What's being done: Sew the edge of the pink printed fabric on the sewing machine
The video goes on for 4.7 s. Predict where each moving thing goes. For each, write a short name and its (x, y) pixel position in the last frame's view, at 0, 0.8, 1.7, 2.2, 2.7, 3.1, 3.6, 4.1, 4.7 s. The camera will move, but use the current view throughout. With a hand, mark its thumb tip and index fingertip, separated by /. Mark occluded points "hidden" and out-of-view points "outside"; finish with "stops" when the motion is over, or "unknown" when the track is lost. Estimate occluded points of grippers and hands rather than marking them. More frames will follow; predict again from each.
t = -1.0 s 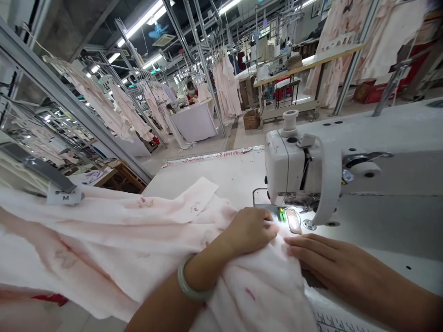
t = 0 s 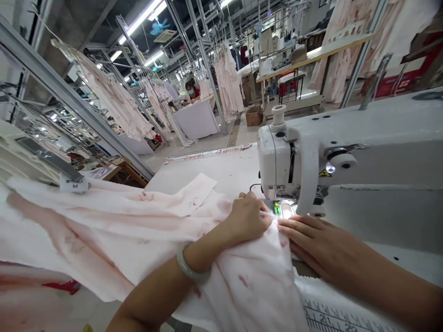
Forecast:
left hand: (267, 217)/(265, 219) (267, 212)/(267, 211) (268, 251)/(271, 257) (282, 267)/(284, 260) (276, 230)/(279, 225) (261, 253)/(271, 243) (262, 226)/(264, 221) (280, 229)/(271, 226) (270, 248)/(279, 250)

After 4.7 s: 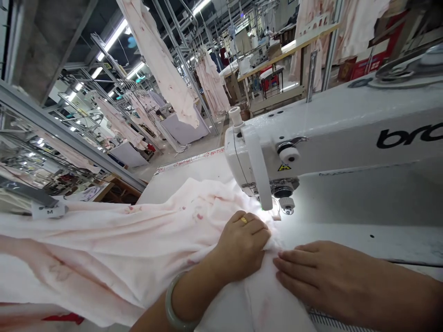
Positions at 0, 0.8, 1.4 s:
left hand: (259, 244)/(267, 244) (268, 259)/(276, 243) (259, 231)/(266, 229)
right hand: (290, 275)/(278, 281) (286, 243)/(272, 243) (284, 238)/(272, 238)

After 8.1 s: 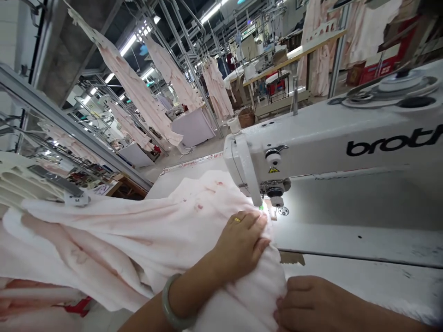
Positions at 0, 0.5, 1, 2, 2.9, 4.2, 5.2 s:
pink printed fabric piece: (187, 229) (187, 229) (188, 222) (190, 219) (188, 212) (189, 213) (190, 205)
left hand: (266, 239)/(268, 220) (259, 233)/(267, 219) (252, 232)/(263, 224) (249, 226)/(259, 218) (248, 227)/(247, 231) (262, 233)/(266, 235) (256, 224)/(264, 221)

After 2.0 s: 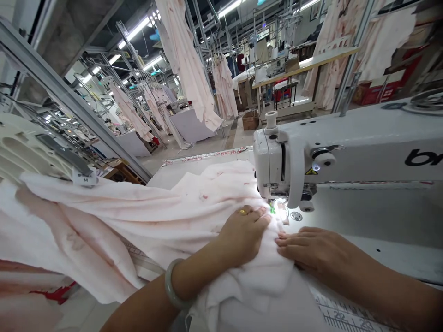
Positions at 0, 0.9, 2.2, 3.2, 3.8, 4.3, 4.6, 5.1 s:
pink printed fabric piece: (197, 214) (197, 207) (199, 208) (198, 200) stops
left hand: (259, 228)/(269, 221) (260, 229)/(259, 233) (276, 236)/(279, 239) (266, 227)/(274, 225) (266, 223)/(276, 222) (269, 227)/(275, 226) (269, 228)/(273, 227) (259, 223)/(267, 223)
right hand: (285, 245)/(280, 260) (285, 228)/(279, 236) (290, 258)/(286, 266) (292, 227)/(282, 228) (289, 229)/(278, 231) (293, 228)/(287, 234) (293, 228)/(279, 225) (291, 251)/(272, 243)

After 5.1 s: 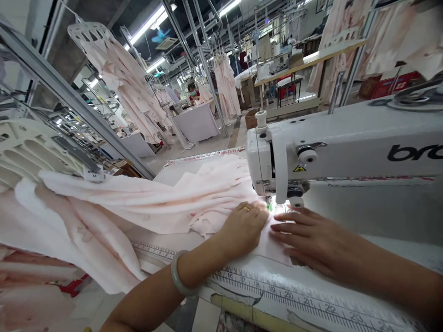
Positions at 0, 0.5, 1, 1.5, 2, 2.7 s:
left hand: (256, 220)/(264, 220) (265, 239)/(268, 241) (256, 227)/(265, 221) (268, 227)/(268, 231) (262, 224)/(267, 225) (270, 228)/(267, 233)
right hand: (284, 245)/(267, 238) (286, 275)/(270, 280) (286, 277)/(263, 252) (281, 266)/(259, 248) (286, 232)/(272, 231) (285, 234)/(276, 238)

